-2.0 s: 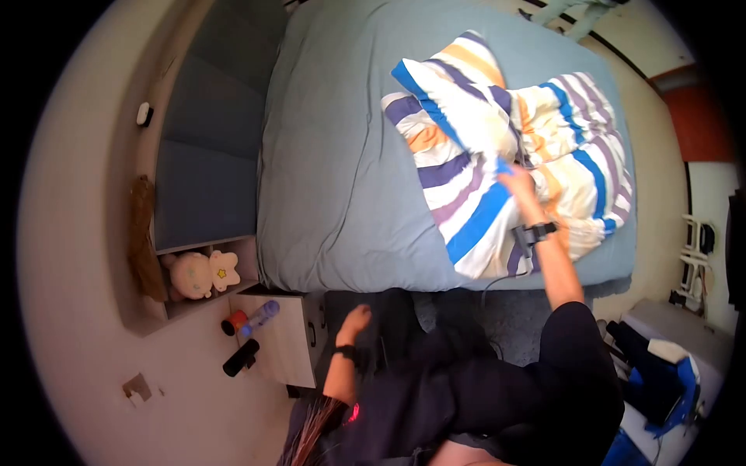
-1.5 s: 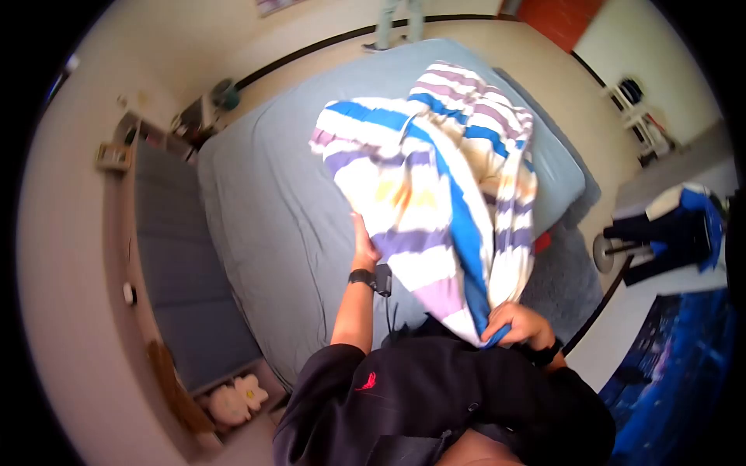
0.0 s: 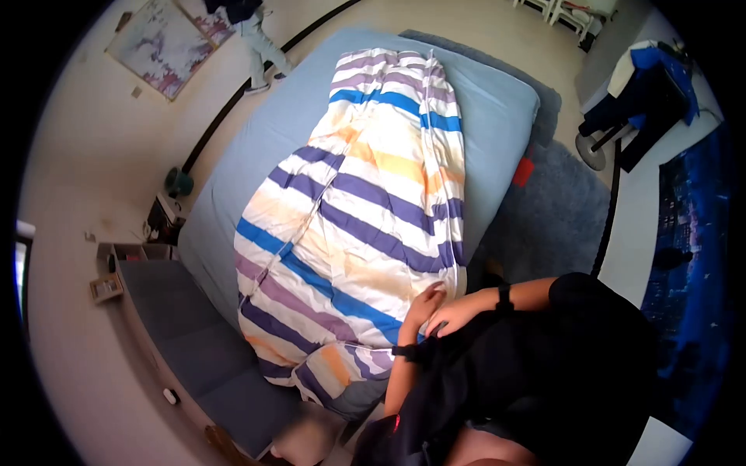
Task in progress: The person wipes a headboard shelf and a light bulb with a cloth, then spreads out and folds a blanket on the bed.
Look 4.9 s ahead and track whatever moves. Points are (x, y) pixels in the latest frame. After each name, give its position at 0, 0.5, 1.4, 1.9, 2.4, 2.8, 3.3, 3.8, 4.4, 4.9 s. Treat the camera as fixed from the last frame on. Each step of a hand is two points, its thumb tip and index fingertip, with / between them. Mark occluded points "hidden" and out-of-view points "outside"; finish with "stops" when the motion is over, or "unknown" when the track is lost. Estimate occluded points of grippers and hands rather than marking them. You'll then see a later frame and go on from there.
striped blanket: (356, 221) (437, 157) (398, 117) (382, 140) (425, 64) (434, 87) (442, 57) (413, 84) (429, 72) (437, 70)
left hand: (438, 297)/(436, 285) (476, 239)/(473, 245) (452, 147)/(454, 149) (502, 157)/(507, 157) (460, 129)/(461, 132) (472, 128)/(446, 128) (496, 38)/(496, 42) (504, 46)/(503, 39) (512, 52)/(503, 47) (510, 51)/(507, 54)
right hand: (442, 331)/(430, 331) (596, 188)/(598, 195) (475, 52)/(472, 51) (422, 72)/(426, 77) (508, 5)/(508, 7) (536, 24)/(536, 24) (513, 38)/(507, 49) (433, 52)/(432, 55) (481, 13)/(478, 13) (512, 42)/(499, 52)

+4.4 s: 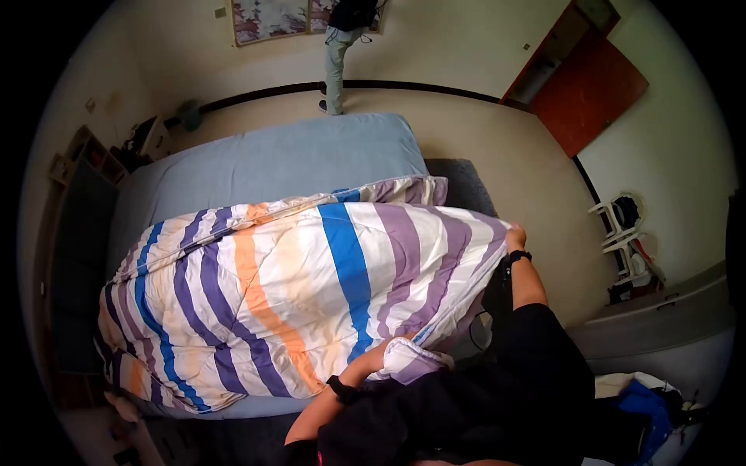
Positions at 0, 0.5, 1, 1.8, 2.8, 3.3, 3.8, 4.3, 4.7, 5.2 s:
striped blanket: (291, 291) (266, 315) (259, 316) (252, 374) (281, 282) (257, 225) (225, 254) (225, 254) (225, 254) (205, 276)
left hand: (411, 359)/(422, 335) (404, 358)/(413, 348) (309, 364)/(316, 378) (177, 444)/(175, 432) (216, 382)/(220, 382) (327, 217)/(330, 213) (246, 459)/(246, 458) unknown
right hand: (507, 231)/(506, 226) (418, 355)/(396, 343) (436, 324)/(429, 318) (599, 313)/(593, 299) (509, 310)/(502, 318) (428, 183)/(427, 178) (396, 357)/(401, 360) (211, 348)/(209, 342) (214, 341)/(218, 341) (140, 325)/(161, 333)

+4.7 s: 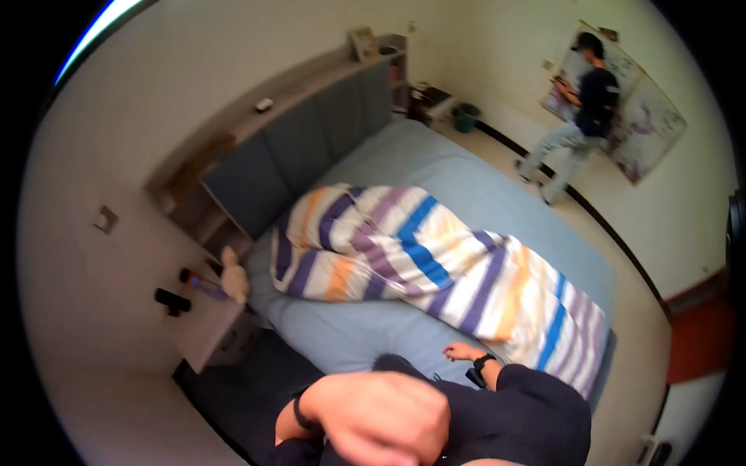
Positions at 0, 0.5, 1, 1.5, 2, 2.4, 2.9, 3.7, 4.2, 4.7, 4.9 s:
striped blanket: (443, 262) (426, 271) (410, 271) (410, 292) (439, 311) (460, 295) (449, 307) (449, 287) (428, 275) (432, 255) (430, 265)
left hand: (413, 445)/(422, 441) (269, 391)/(271, 395) (235, 303)/(237, 308) (349, 261)/(354, 282) (363, 244)/(366, 218) (347, 201)/(351, 202) (353, 227)/(356, 229) (386, 85)/(392, 87) (402, 71)/(410, 80) (363, 216)/(384, 211) (325, 257)/(362, 261)
right hand: (446, 353)/(442, 353) (357, 262)/(361, 283) (359, 270)/(357, 269) (380, 350)/(389, 344) (443, 356)/(447, 346) (514, 341)/(514, 324) (413, 366)/(428, 372) (210, 446)/(230, 457) (294, 381)/(316, 382) (347, 317)/(362, 320) (341, 335)/(363, 364)

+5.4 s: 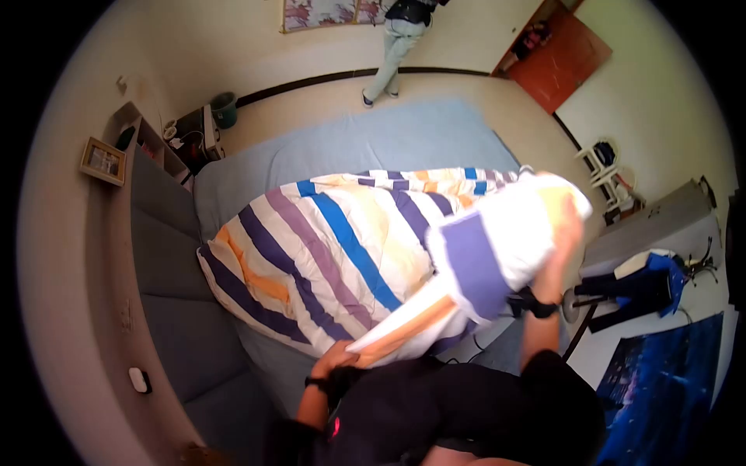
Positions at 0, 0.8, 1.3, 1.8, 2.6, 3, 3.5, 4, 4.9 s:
striped blanket: (385, 250) (347, 249) (332, 259) (338, 257) (342, 240) (324, 261) (339, 254) (339, 254) (334, 212)
left hand: (357, 355)/(357, 355) (318, 337)/(312, 330) (313, 359)/(310, 351) (335, 373)/(335, 371) (302, 347)/(298, 332) (284, 390)/(283, 382) (317, 332)/(322, 318) (319, 399)/(327, 392) (208, 318)/(200, 307)
right hand: (567, 214)/(560, 195) (333, 350)/(344, 333) (334, 341)/(339, 341) (345, 345)/(352, 338) (319, 301)/(318, 294) (304, 402)/(311, 392) (309, 369)/(307, 370) (368, 286)/(370, 296) (214, 242)/(217, 213)

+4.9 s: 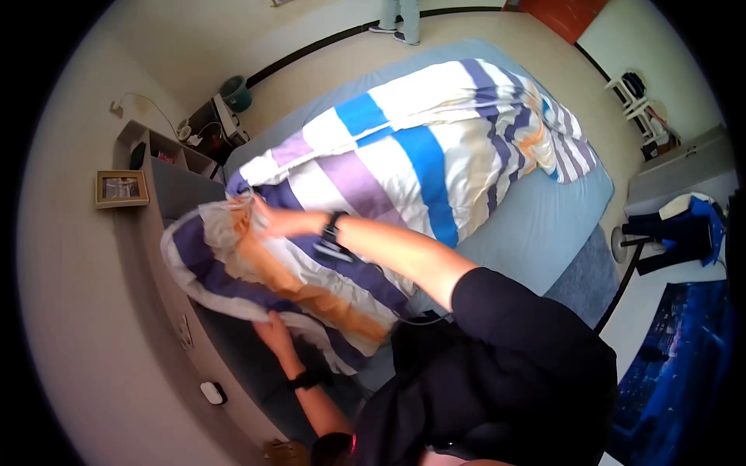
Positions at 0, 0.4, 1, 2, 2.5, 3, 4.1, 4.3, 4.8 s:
striped blanket: (390, 181) (425, 201) (495, 154) (495, 154) (500, 148) (513, 143) (513, 163) (525, 153) (491, 168)
left hand: (273, 313)/(261, 304) (364, 353)/(366, 350) (452, 267)/(447, 264) (421, 262)/(417, 259) (496, 225)/(494, 243) (525, 208)/(513, 198) (496, 224)/(488, 231) (520, 171)/(507, 179) (507, 219)/(501, 222)
right hand: (264, 238)/(259, 205) (527, 307)/(525, 310) (541, 236)/(537, 236) (570, 230)/(566, 230) (559, 163)/(555, 174) (570, 149)/(569, 148) (545, 163)/(543, 160) (563, 207)/(553, 210) (535, 162)/(531, 172)

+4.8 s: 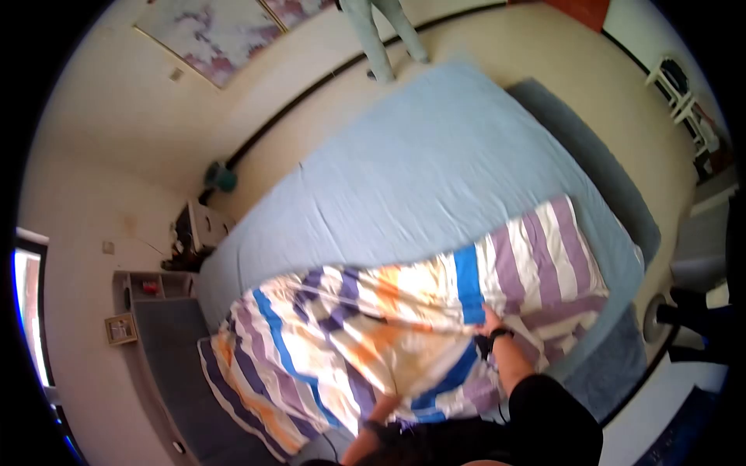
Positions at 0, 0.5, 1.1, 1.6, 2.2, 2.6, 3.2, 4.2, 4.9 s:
striped blanket: (390, 326) (374, 319) (378, 335) (415, 318) (403, 283) (403, 283) (403, 283) (469, 310) (331, 365)
left hand: (405, 388)/(403, 384) (407, 377)/(403, 366) (392, 405)/(398, 400) (407, 285)/(409, 273) (373, 398)/(376, 396) (354, 396)/(354, 392) (363, 421)/(359, 403) (437, 381)/(433, 356) (364, 412)/(368, 405)
right hand: (481, 300)/(481, 306) (472, 147)/(467, 137) (479, 414)/(481, 413) (547, 185)/(550, 179) (513, 406)/(515, 401) (483, 420)/(482, 415) (488, 423)/(494, 413) (665, 262)/(672, 248) (463, 399)/(461, 395)

